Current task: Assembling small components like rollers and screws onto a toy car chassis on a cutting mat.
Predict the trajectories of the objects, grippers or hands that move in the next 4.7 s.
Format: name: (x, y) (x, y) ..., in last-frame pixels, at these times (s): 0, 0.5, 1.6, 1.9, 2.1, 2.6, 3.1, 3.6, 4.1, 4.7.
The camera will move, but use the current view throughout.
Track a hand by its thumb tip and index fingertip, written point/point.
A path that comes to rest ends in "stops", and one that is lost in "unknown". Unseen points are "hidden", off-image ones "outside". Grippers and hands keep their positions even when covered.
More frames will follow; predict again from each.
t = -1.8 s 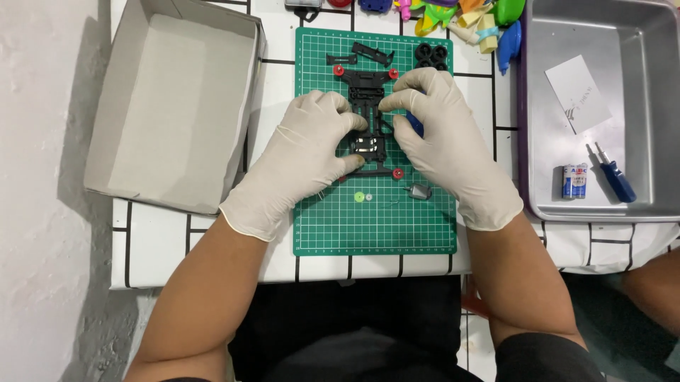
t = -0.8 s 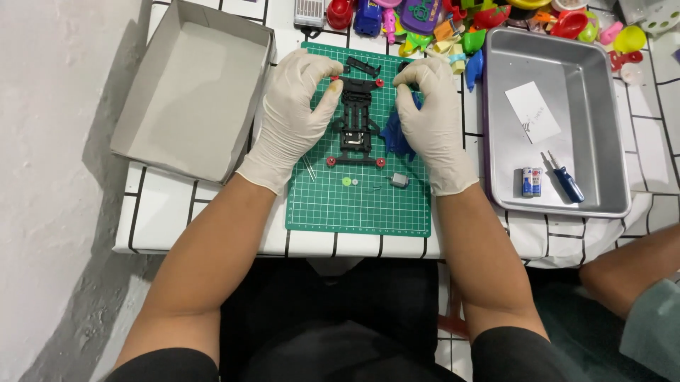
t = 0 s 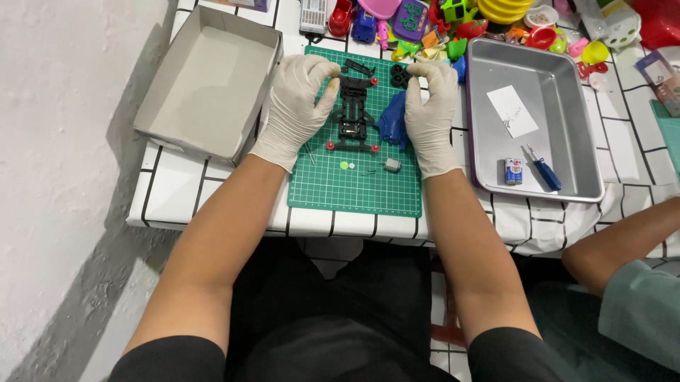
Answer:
small silver motor with blue end cap: (392, 166) hidden (395, 160) (379, 156) (373, 153) (369, 146) (363, 148) stops
tiny white pinion gear: (352, 166) (350, 164) (361, 153) stops
left hand: (333, 75)/(336, 71) (335, 72)/(337, 67) (362, 95)/(365, 87) (370, 146)/(368, 136) (370, 156)/(367, 145) (367, 155)/(361, 149) (366, 158)/(358, 151) (366, 161)/(358, 155) stops
right hand: (416, 78)/(410, 72) (351, 166)/(358, 160) (396, 167)/(400, 152) (379, 163)/(375, 142) (378, 158)/(368, 140) (374, 147)/(368, 131) (365, 151)/(360, 137) (364, 154)/(362, 142) (367, 137)/(377, 169) (360, 141)/(374, 174)

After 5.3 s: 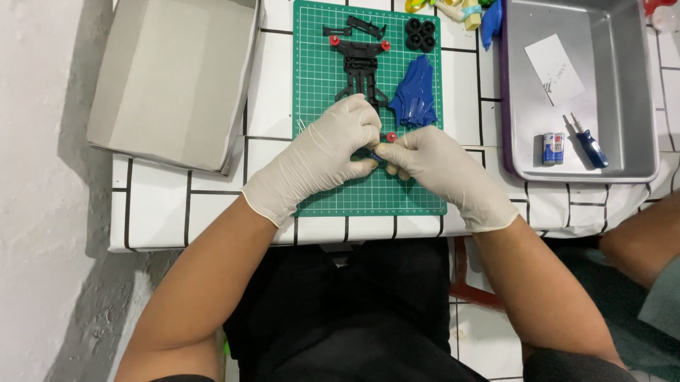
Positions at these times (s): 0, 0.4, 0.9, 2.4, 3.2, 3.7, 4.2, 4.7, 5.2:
small silver motor with blue end cap: (375, 155) (376, 156) (380, 155) (370, 184) stops
thin small metal pin: hidden hidden hidden hidden (387, 27) (372, 21) (383, 32) (381, 34) (380, 37)
left hand: (377, 162)/(368, 154) (378, 161)/(371, 152) (380, 162)/(369, 152) (377, 96)/(380, 86) (388, 19)/(393, 4) (375, 22)/(377, 2) (382, 33)/(382, 17) (376, 32)/(379, 22) (373, 32)/(382, 30)
right hand: (371, 147)/(388, 173) (373, 149)/(388, 173) (383, 136)/(389, 171) (420, 102)/(415, 89) (392, 31)/(387, 27) (366, 52)/(385, 22) (385, 38)/(389, 32) (384, 40)/(386, 33) (384, 45)/(384, 39)

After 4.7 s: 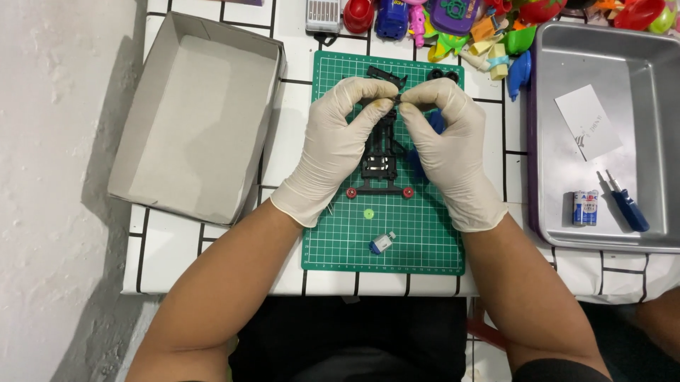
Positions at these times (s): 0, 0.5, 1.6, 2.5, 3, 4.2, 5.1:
thin small metal pin: (397, 101) (396, 104) (376, 119) (379, 119) (380, 119) hidden hidden
left hand: (393, 99)/(396, 90) (389, 99)/(399, 98) (364, 139)/(361, 119) stops
right hand: (401, 102)/(403, 97) (401, 107)/(401, 103) (384, 114)/(388, 119) (386, 123)/(391, 113) (387, 122)/(390, 120) (386, 116)/(391, 112) (388, 114)/(398, 112)

